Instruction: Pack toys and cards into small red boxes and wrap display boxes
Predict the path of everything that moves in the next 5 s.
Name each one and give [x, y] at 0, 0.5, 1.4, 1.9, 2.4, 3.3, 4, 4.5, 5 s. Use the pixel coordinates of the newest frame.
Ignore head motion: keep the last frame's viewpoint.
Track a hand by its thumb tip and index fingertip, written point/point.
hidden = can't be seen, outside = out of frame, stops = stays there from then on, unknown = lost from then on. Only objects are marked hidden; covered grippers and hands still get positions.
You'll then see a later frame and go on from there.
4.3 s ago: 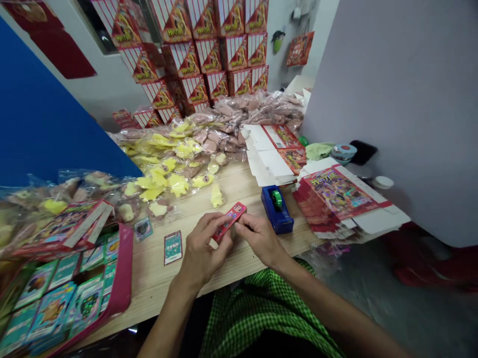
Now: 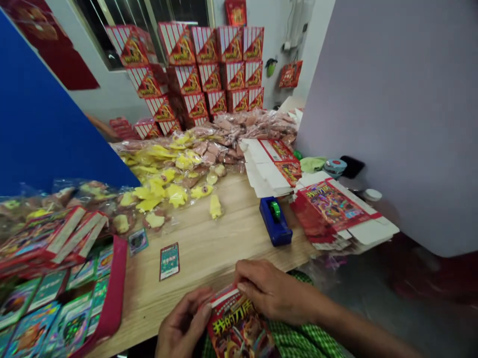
small red printed box: [238, 326] [239, 339] [223, 246] [221, 245] [216, 245] [225, 241] [233, 262] [238, 250] [234, 258]
piece of clear tape: hidden hidden [285, 218] [257, 228] [219, 243] hidden hidden hidden hidden
left hand: [211, 305]/[211, 293] [212, 312]/[217, 298] [211, 250]/[217, 240] [212, 253]/[215, 248] [212, 253]/[210, 241] [222, 234]/[223, 238] [220, 265]/[222, 250] [236, 255]/[237, 247] [247, 279]/[231, 247]
right hand: [240, 288]/[244, 294] [242, 297]/[243, 303] [286, 225]/[287, 228] [275, 243]/[276, 251] [216, 246]/[219, 216] [223, 243]/[226, 213] [231, 198]/[225, 196] [205, 170]/[203, 157] [206, 191]/[208, 185]

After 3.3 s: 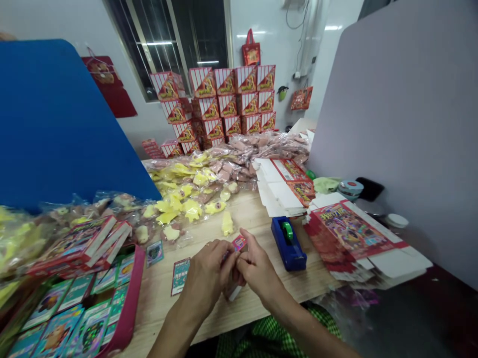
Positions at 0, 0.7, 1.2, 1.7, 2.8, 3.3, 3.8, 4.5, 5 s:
small red printed box: [236, 261] [243, 285] [249, 273] [244, 280] [238, 284] stops
bagged yellow toy: [227, 224] [227, 224] [227, 224] [227, 224] [228, 244] [233, 225] [238, 230] stops
bagged yellow toy: [214, 207] [214, 207] [214, 207] [214, 207] [214, 207] [214, 207] [210, 209] [230, 217] [249, 224]
bagged yellow toy: [192, 210] [192, 210] [192, 210] [192, 210] [192, 210] [192, 210] [190, 211] [227, 239] [227, 239]
bagged brown and cream toy: [172, 234] [172, 234] [172, 234] [172, 234] [172, 234] [172, 234] [172, 234] [172, 234] [207, 239]
left hand: [234, 252]/[235, 257] [229, 287]/[232, 271] [246, 278]/[247, 269] [257, 306]/[241, 269] [219, 240]/[213, 237] [203, 232]/[198, 233] [187, 214]/[179, 210] [206, 232]/[207, 222] [178, 223]/[180, 216]
right hand: [234, 262]/[237, 232] [243, 217]/[237, 214] [219, 188]/[218, 176] [219, 208]/[221, 202] [237, 233]/[236, 230] [238, 210]/[244, 213] [219, 215]/[213, 208] unknown

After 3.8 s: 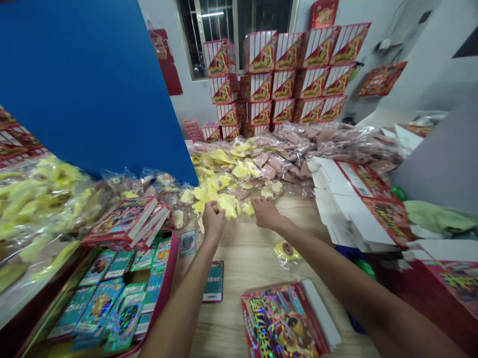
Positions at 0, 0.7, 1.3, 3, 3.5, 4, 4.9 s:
bagged yellow toy: [249, 207] [275, 225] [303, 244] stops
bagged yellow toy: [227, 205] [267, 249] stops
bagged brown and cream toy: [206, 225] [206, 225] [242, 242] [279, 215] [308, 223] [305, 246] [297, 305]
bagged brown and white toy: hidden hidden hidden [229, 197] [258, 246] stops
bagged brown and cream toy: hidden hidden hidden [202, 179] [223, 211] [237, 234] [235, 241]
left hand: [225, 209]/[216, 201] [244, 235]/[246, 224] [215, 216]/[217, 209] [203, 183]/[214, 173] unknown

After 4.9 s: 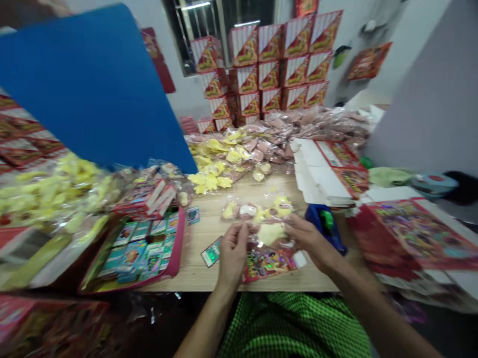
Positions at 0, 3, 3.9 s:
small red printed box: [269, 263] [269, 263] [275, 249]
bagged brown and cream toy: [270, 234] [345, 194] [296, 239]
left hand: [251, 224]/[253, 228] [219, 165]/[220, 161] [278, 269]/[265, 224]
right hand: [284, 224]/[281, 229] [360, 191]/[355, 184] [312, 236]/[296, 219]

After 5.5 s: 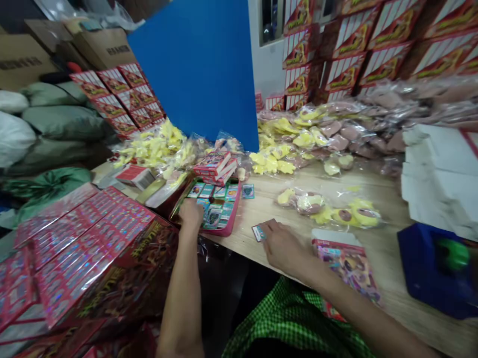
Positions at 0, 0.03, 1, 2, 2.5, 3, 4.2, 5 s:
small red printed box: [345, 271] [345, 271] [345, 271] [345, 271] [363, 296] [365, 256] [346, 237] [351, 237]
teal trading card: [260, 232] [258, 232] hidden hidden [283, 226] stops
orange and blue trading card: hidden hidden hidden [302, 223] [360, 216] [358, 221] hidden hidden
left hand: [201, 205]/[201, 205] [201, 206]/[200, 206] [200, 202]/[198, 206] [303, 214]/[288, 207] [334, 247]/[323, 231] [335, 232]/[326, 235] [307, 238]/[315, 234] [308, 226]/[311, 215]
right hand: [271, 244]/[263, 234] [262, 246]/[257, 233] [283, 244]/[273, 243] [312, 213]/[306, 218] [380, 218]/[371, 207] [382, 223]/[367, 223] [369, 245]/[351, 237] [371, 246]/[369, 223]

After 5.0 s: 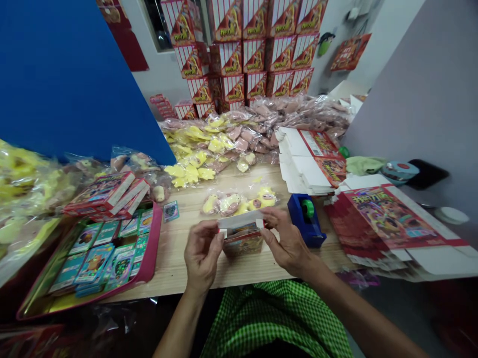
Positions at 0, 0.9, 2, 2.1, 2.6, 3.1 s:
small red printed box: [242, 235] [244, 238] [271, 225] stops
piece of clear tape: hidden hidden [319, 226] [319, 247] [276, 232] [266, 223]
left hand: [219, 234]/[218, 222] [233, 251]/[239, 238] [255, 234]/[262, 227] [255, 234]/[263, 227] [258, 234]/[264, 230] [260, 233]/[266, 226]
right hand: [264, 230]/[257, 212] [267, 242]/[260, 245] [318, 235]/[326, 244] [319, 240]/[327, 251] [279, 236]/[267, 216] [266, 229]/[266, 202]

